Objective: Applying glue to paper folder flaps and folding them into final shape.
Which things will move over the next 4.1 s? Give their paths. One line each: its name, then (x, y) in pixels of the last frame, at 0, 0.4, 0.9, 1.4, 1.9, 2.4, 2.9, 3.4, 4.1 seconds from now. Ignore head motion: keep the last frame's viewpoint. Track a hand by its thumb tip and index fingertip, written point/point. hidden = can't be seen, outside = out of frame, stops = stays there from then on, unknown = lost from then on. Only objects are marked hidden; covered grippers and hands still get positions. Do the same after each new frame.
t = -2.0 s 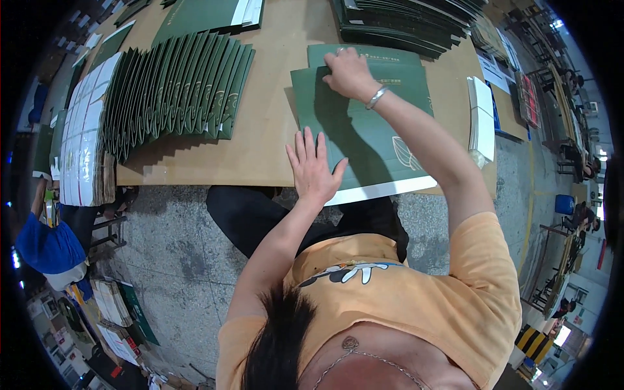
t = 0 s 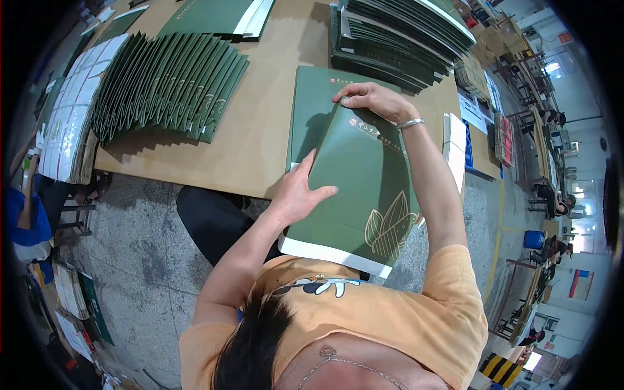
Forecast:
green paper bag with gold leaf print: (359, 185) (354, 198) (353, 204) (356, 201) (361, 202) (357, 204) (354, 200) (350, 191) (339, 167)
left hand: (332, 188)/(311, 150) (330, 149)/(320, 140) (347, 164)/(326, 145) (344, 160)/(328, 139) (336, 156)/(328, 152) (313, 182)/(304, 190) (299, 213)/(291, 223) (334, 161)/(327, 140) (323, 134)/(309, 113)
right hand: (341, 102)/(335, 102) (333, 115)/(331, 115) (339, 124)/(339, 130) (352, 127)/(355, 125) (342, 129)/(342, 124) (333, 130)/(348, 109) (329, 128)/(346, 109) (322, 118)/(345, 104) (381, 105)/(386, 117)

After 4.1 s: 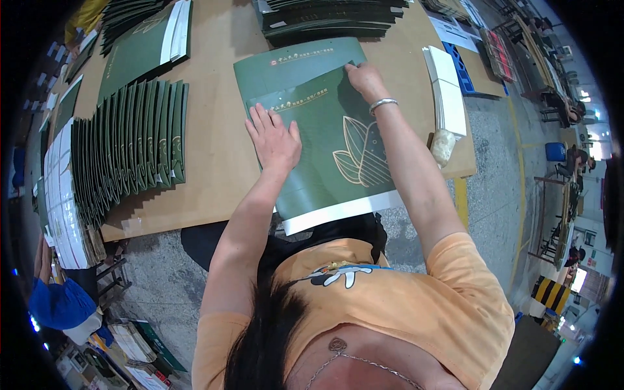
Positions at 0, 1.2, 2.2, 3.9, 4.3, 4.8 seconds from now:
green paper bag with gold leaf print: (324, 146) (321, 144) (319, 148) (328, 166) (334, 162) (328, 151)
right hand: (343, 65)/(355, 74) (350, 99)/(362, 104) (358, 159)/(368, 155) (345, 112)/(345, 94) (299, 82)/(312, 84) (303, 56)/(304, 59)

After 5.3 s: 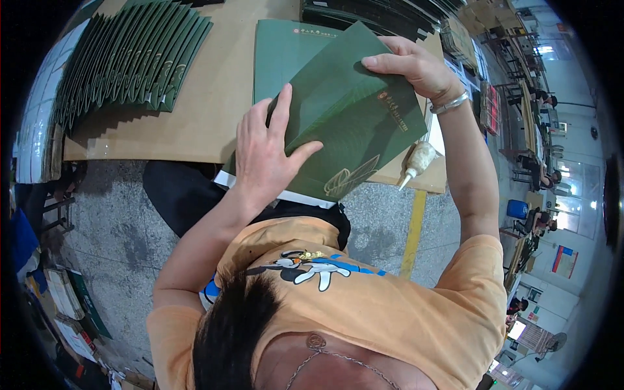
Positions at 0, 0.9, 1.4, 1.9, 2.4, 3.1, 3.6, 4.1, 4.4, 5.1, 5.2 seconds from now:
green paper bag with gold leaf print: (333, 122) (337, 130) (323, 135) (320, 143) (322, 154) (337, 155) (288, 86) (283, 100) (293, 106) stops
left hand: (314, 144)/(288, 85) (306, 123)/(296, 92) (315, 89)/(302, 69) (311, 91)/(305, 85) (313, 101)/(309, 97) (302, 147)/(307, 150) (244, 93)/(242, 84) (324, 148)/(321, 124) (320, 157)/(321, 131) (316, 153)/(318, 130) (310, 136)/(311, 117)
right hand: (364, 61)/(348, 58) (339, 41)/(339, 44) (318, 42)/(314, 47) (312, 41)/(308, 39) (309, 50)/(315, 58) (329, 38)/(331, 44) outside (337, 94)/(341, 94) (311, 105)/(330, 85) (315, 127)/(333, 109) (315, 129)/(334, 110)

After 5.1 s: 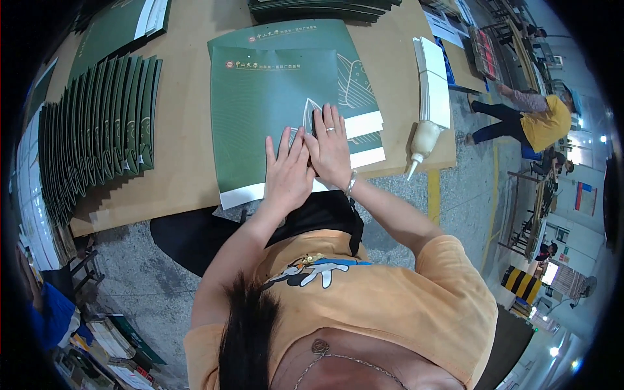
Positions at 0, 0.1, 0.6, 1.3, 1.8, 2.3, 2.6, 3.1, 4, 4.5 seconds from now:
green paper bag with gold leaf print: (276, 122) (278, 121) (282, 121) (278, 122) (278, 119) (273, 138) (277, 132) (282, 141) (276, 138) (277, 119)
left hand: (313, 163)/(308, 138) (301, 147)/(298, 126) (242, 80)/(220, 64) (243, 78)/(224, 59) (267, 189)/(251, 156) (236, 206)/(240, 191) (239, 204)/(238, 190) (235, 209)/(235, 184) (232, 207)/(230, 180) (242, 170)/(234, 146)
right hand: (305, 135)/(319, 109) (306, 137)/(321, 111) (309, 119)/(317, 92) (305, 127)/(322, 97) (309, 122)/(322, 97) (360, 146)/(346, 138) (360, 162)/(346, 146) (358, 162)/(349, 152) (357, 164)/(349, 151) (334, 134)/(341, 103)

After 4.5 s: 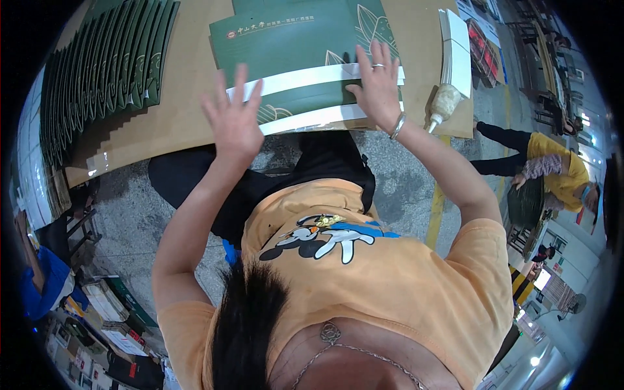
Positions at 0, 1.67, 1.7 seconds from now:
left hand: (252, 109)/(246, 83) (246, 118)/(224, 118) (247, 119)/(225, 120)
right hand: (353, 84)/(362, 53) (373, 76)/(392, 73) (372, 79)/(390, 78)

